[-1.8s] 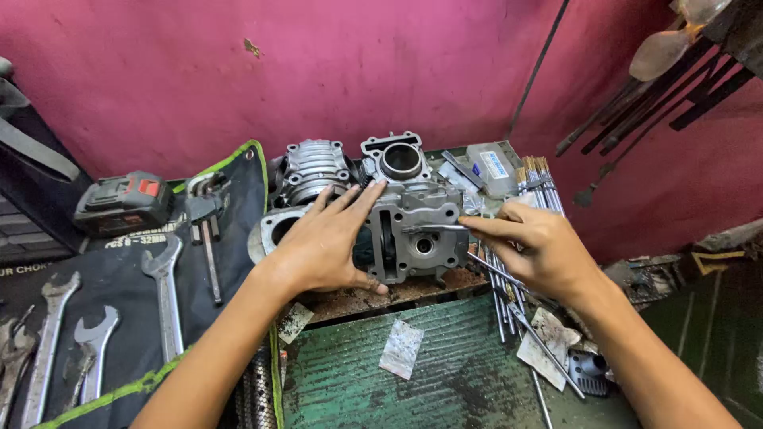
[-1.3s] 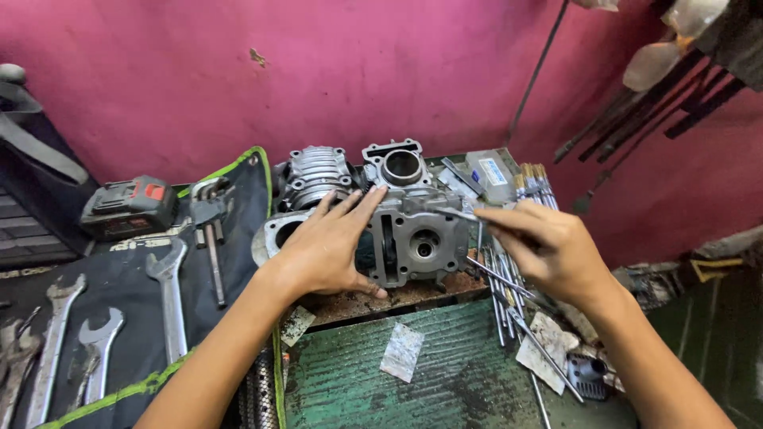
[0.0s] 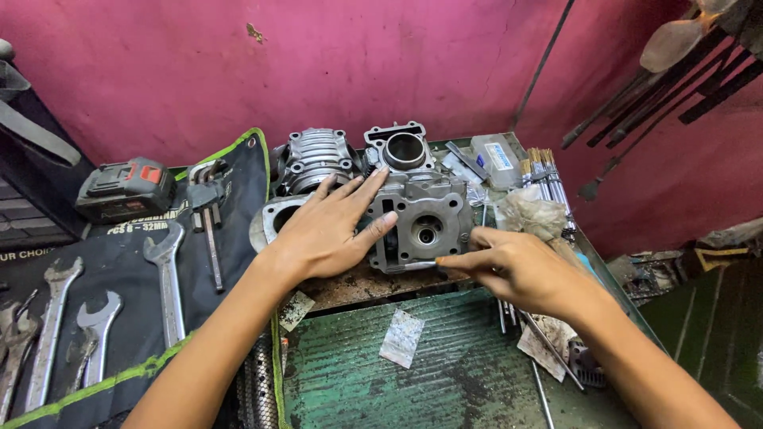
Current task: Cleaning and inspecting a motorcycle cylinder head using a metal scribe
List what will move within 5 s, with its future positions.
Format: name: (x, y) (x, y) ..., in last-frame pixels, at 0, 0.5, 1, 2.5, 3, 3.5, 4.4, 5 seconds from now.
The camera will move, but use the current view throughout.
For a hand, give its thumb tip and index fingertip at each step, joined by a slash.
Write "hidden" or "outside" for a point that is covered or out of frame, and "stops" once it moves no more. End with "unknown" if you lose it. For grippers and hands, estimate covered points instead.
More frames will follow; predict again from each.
thin metal scribe: (444, 262) (451, 272) (452, 274) (460, 255) (453, 261) (486, 259) (487, 247) (525, 197)
right hand: (472, 273)/(444, 268) (477, 273)/(450, 270) (471, 280)/(451, 276) (473, 259)/(458, 257) (471, 271)/(451, 262) (504, 265)/(487, 253) (507, 257)/(483, 243) (542, 200)/(548, 191)

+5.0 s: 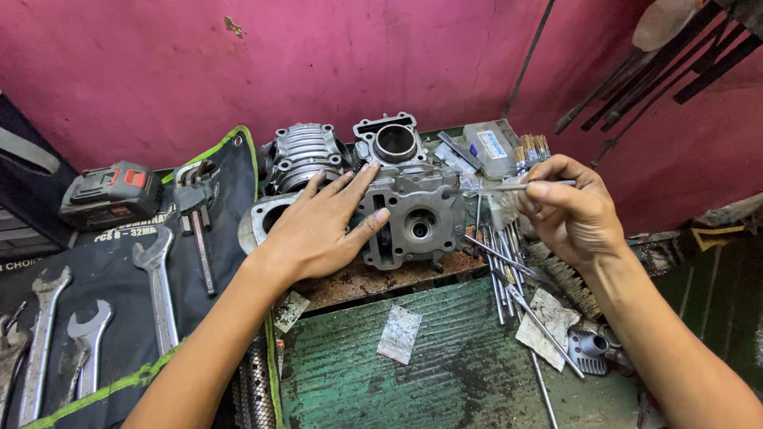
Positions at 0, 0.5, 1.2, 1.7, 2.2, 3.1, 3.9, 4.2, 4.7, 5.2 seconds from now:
thin metal scribe: (515, 187) (504, 188) (499, 199) (506, 208) (511, 212) (483, 197) (473, 193) (487, 183) (461, 198) (487, 202)
left hand: (387, 216)/(376, 164) (391, 212)/(377, 165) (394, 210)/(378, 166) (394, 208)/(378, 164) (384, 213)/(372, 167) (387, 211)/(374, 166) (385, 215)/(374, 167) (385, 217)/(372, 168) (400, 269)/(372, 166) (398, 267)/(374, 163)
right hand: (532, 190)/(538, 180) (521, 173)/(504, 178) (513, 179)/(495, 194) (511, 186)/(499, 206) (506, 191)/(500, 214) (506, 182)/(488, 187) (496, 189)/(476, 188) (504, 178)/(482, 169) (475, 202)/(456, 190) (509, 195)/(494, 196)

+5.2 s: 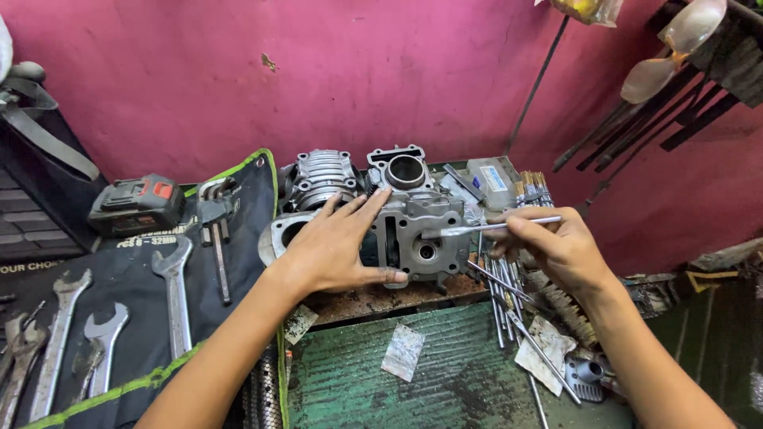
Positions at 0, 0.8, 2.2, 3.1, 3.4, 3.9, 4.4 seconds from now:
thin metal scribe: (491, 228) (507, 231) (532, 217) (489, 237) (495, 240) (472, 255) (474, 253)
left hand: (409, 282)/(390, 187) (414, 281)/(391, 188) (417, 276)/(390, 190) (416, 262)/(389, 188) (415, 261)/(388, 189) (408, 250)/(389, 189) (404, 242)/(389, 188)
right hand: (512, 222)/(498, 223) (525, 214)/(509, 222) (546, 199)/(524, 210) (508, 217)/(492, 233) (501, 219)/(482, 241) (476, 245)/(460, 258) (474, 236)/(457, 251)

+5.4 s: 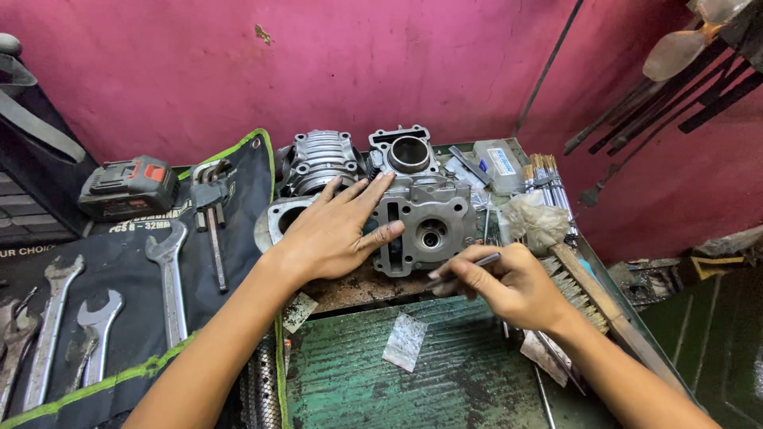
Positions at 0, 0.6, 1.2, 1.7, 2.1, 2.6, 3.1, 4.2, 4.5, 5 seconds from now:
thin metal scribe: (458, 273) (454, 272) (447, 276) (438, 246) (444, 243) (455, 244) (458, 228) (489, 231) (496, 227) (515, 196)
left hand: (405, 227)/(391, 173) (418, 260)/(391, 173) (398, 289)/(390, 170) (396, 288)/(388, 173) (402, 289)/(390, 173) (406, 288)/(391, 172) (408, 285)/(393, 173) (411, 284)/(392, 173) stops
right hand: (450, 265)/(436, 278) (452, 268)/(437, 275) (450, 292)/(434, 275) (444, 268)/(429, 257) (444, 266)/(427, 252) (464, 259)/(446, 247) (468, 238)/(449, 231) (485, 232)/(467, 227) (506, 228)/(483, 229) (543, 188)/(510, 194)

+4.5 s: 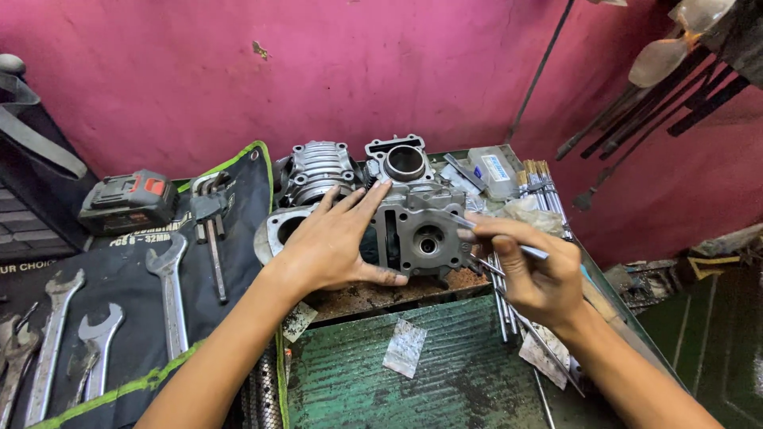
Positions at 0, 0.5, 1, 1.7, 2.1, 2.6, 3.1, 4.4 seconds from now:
thin metal scribe: (489, 232) (507, 202) (497, 235) (454, 254) (460, 273) (453, 246) (432, 253) (478, 243)
right hand: (498, 233)/(476, 234) (533, 193)/(502, 200) (492, 240)/(477, 231) (458, 279)/(443, 261) (462, 293)/(441, 269) (461, 281)/(442, 245) (438, 277)/(419, 255) (495, 228)/(467, 243)

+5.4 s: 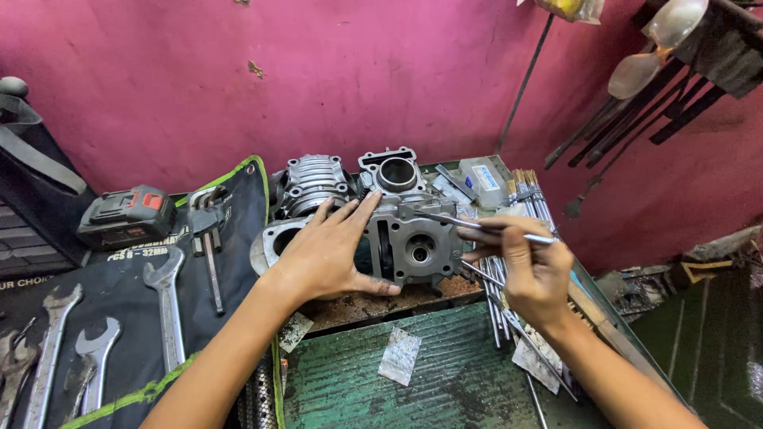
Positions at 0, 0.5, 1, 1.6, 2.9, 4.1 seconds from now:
thin metal scribe: (482, 228) (492, 222) (467, 231) (488, 230) (517, 216) (498, 256)
right hand: (508, 223)/(476, 227) (521, 219)/(491, 219) (488, 229)/(463, 230) (507, 224)/(485, 229) (547, 211)/(514, 221) (513, 230)/(499, 254)

